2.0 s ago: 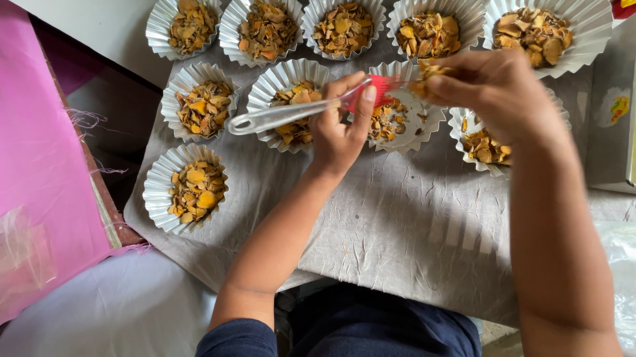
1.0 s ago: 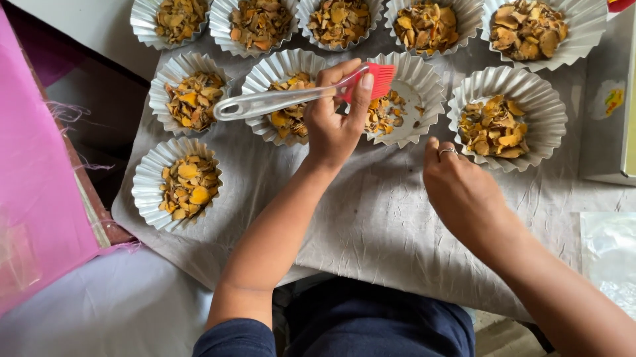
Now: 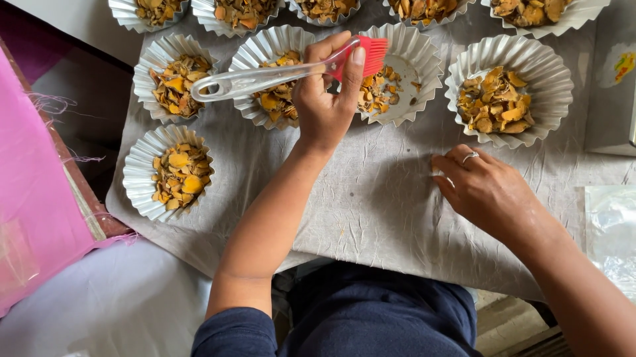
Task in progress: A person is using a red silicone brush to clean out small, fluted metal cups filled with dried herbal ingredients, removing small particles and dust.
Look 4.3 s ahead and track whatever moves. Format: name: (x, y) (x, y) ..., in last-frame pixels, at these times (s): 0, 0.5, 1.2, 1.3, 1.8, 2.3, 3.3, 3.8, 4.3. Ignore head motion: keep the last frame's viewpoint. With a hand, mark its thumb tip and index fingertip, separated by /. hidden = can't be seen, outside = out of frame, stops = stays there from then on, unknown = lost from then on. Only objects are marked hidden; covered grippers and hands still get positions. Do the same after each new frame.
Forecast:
left hand: (359, 58)/(348, 38) (360, 63)/(350, 41) (355, 61)/(345, 39) (355, 61)/(345, 39) (348, 59)/(336, 39) (348, 65)/(338, 43) (351, 66)/(343, 44) (344, 64)/(334, 41) (347, 66)/(339, 43)
right hand: (435, 179)/(433, 162) (436, 162)/(431, 153) (505, 93)/(510, 90) (508, 96)/(497, 72) (366, 102)/(375, 81) (389, 74)/(386, 66) (493, 86)/(491, 85) (365, 109)/(376, 79) (392, 80)/(388, 65)

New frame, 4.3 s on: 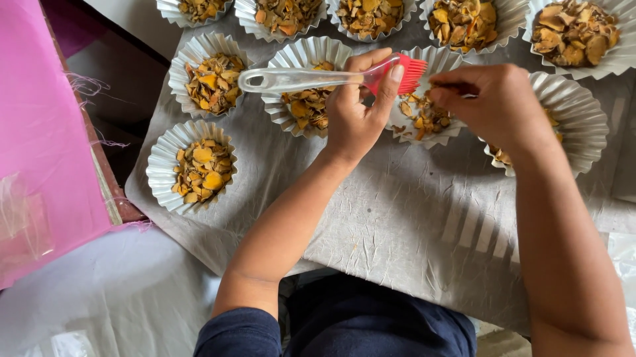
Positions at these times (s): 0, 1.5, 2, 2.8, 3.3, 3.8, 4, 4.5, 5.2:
red silicone brush with clear handle: (334, 78) (352, 73) (339, 73) (340, 71) (346, 88) (354, 91) (361, 79) (350, 70) (353, 66)
pinch of dried herb slices: hidden hidden hidden (413, 104) (449, 89) (480, 77) hidden hidden hidden
left hand: (397, 78)/(391, 55) (406, 79)/(401, 59) (398, 73)/(391, 53) (400, 73)/(393, 53) (411, 84)/(406, 65) (417, 87)/(413, 65) (422, 86)/(419, 69) (405, 76)/(400, 57) (402, 75)/(397, 54)
right hand: (433, 97)/(430, 81) (421, 131)/(432, 111) (411, 122)/(419, 100) (424, 104)/(437, 113) (448, 80)/(442, 72) (486, 76)/(477, 69) (534, 105)/(529, 107) (444, 114)/(449, 116) (421, 136)/(418, 138)

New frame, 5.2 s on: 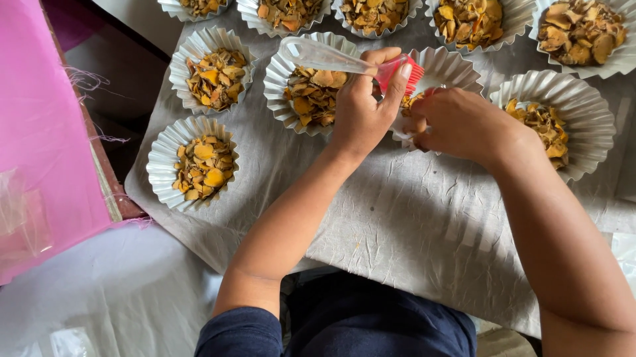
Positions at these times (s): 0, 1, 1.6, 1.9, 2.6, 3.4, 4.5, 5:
red silicone brush with clear handle: (353, 65) (332, 62) (340, 74) (349, 81) (412, 77) (428, 46) (341, 50) (342, 63)
left hand: (402, 75)/(398, 54) (392, 63)/(383, 45) (400, 73)/(395, 55) (409, 78)/(406, 60) (444, 111)/(441, 100) (448, 74)/(438, 72) (383, 44)/(385, 21) (370, 49)/(373, 29)
right hand: (421, 136)/(418, 138) (399, 114)/(400, 102) (438, 74)/(431, 64) (449, 71)/(441, 63) (529, 97)/(544, 96) (466, 92)/(448, 88) (399, 114)/(427, 94) (400, 97)/(403, 95)

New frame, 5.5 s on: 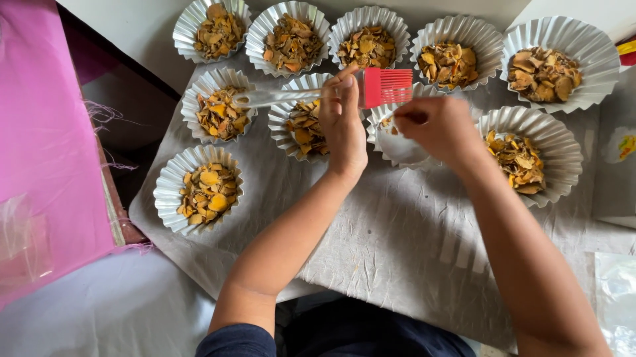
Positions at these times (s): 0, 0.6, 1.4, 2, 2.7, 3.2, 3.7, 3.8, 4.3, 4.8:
red silicone brush with clear handle: (323, 94) (334, 86) (365, 95) (340, 87) (327, 85) (344, 85) (356, 53) (434, 19) (426, 42) (417, 50)
left hand: (349, 83)/(356, 73) (380, 90)/(385, 79) (406, 102)/(411, 93) (377, 90)/(379, 92) (368, 85)/(369, 63) (386, 89)/(387, 70) (386, 61)/(384, 51) (409, 37)/(406, 36) (410, 50)/(403, 17) (411, 157)/(405, 168)
right hand: (400, 124)/(395, 117) (454, 113)/(449, 105) (481, 125)/(479, 114) (382, 131)/(392, 125) (422, 104)/(415, 105) (542, 130)/(569, 146) (580, 132)/(593, 98) (610, 131)/(626, 93) (601, 130)/(613, 96) (581, 140)/(596, 85)

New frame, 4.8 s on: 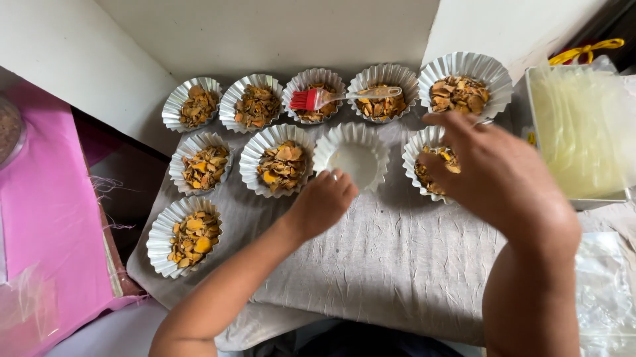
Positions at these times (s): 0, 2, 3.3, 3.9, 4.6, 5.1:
fluted metal cup of dried herbs: (447, 166) (353, 166) (350, 171) stops
small clear plastic bag: hidden (573, 279) (416, 201) (424, 181) (402, 194) (405, 164)
left hand: (340, 188)/(338, 197) (340, 194)/(340, 191) (376, 191)/(387, 188) (365, 195)/(378, 192) (361, 193)/(355, 200) (376, 204)/(376, 199)
right hand: (421, 156)/(429, 114) outside/(562, 329) (395, 240)/(366, 135) (370, 228)/(380, 142) (359, 236)/(375, 157) (379, 202)/(383, 192)

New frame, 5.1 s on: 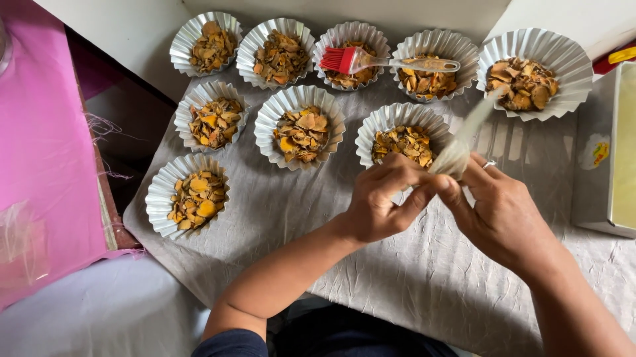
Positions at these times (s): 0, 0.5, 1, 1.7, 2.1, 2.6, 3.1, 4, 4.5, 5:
small clear plastic bag: (462, 144) (479, 146) (468, 178) (457, 182) (475, 160) (477, 142) (473, 147) (466, 151) (465, 152) (478, 147)
handful of dried herb slices: hidden hidden hidden hidden hidden hidden (419, 141) (433, 128) (449, 138) (460, 140)
left hand: (436, 187)/(440, 182) (435, 183)/(431, 143) (429, 185)/(433, 179) (426, 193)/(424, 198) (414, 154)/(417, 139) (405, 179)/(418, 138) (397, 159)/(404, 151) (440, 139)/(440, 123) (436, 139)/(472, 122) (426, 108)/(443, 97)
right hand: (440, 186)/(441, 173) (449, 175)/(460, 196) (406, 224)/(446, 127) (403, 218)/(433, 139) (448, 203)/(460, 114) (460, 176)/(477, 102) (452, 183)/(472, 111) (430, 176)/(467, 106) (435, 181)/(471, 107) (453, 173)/(497, 101)

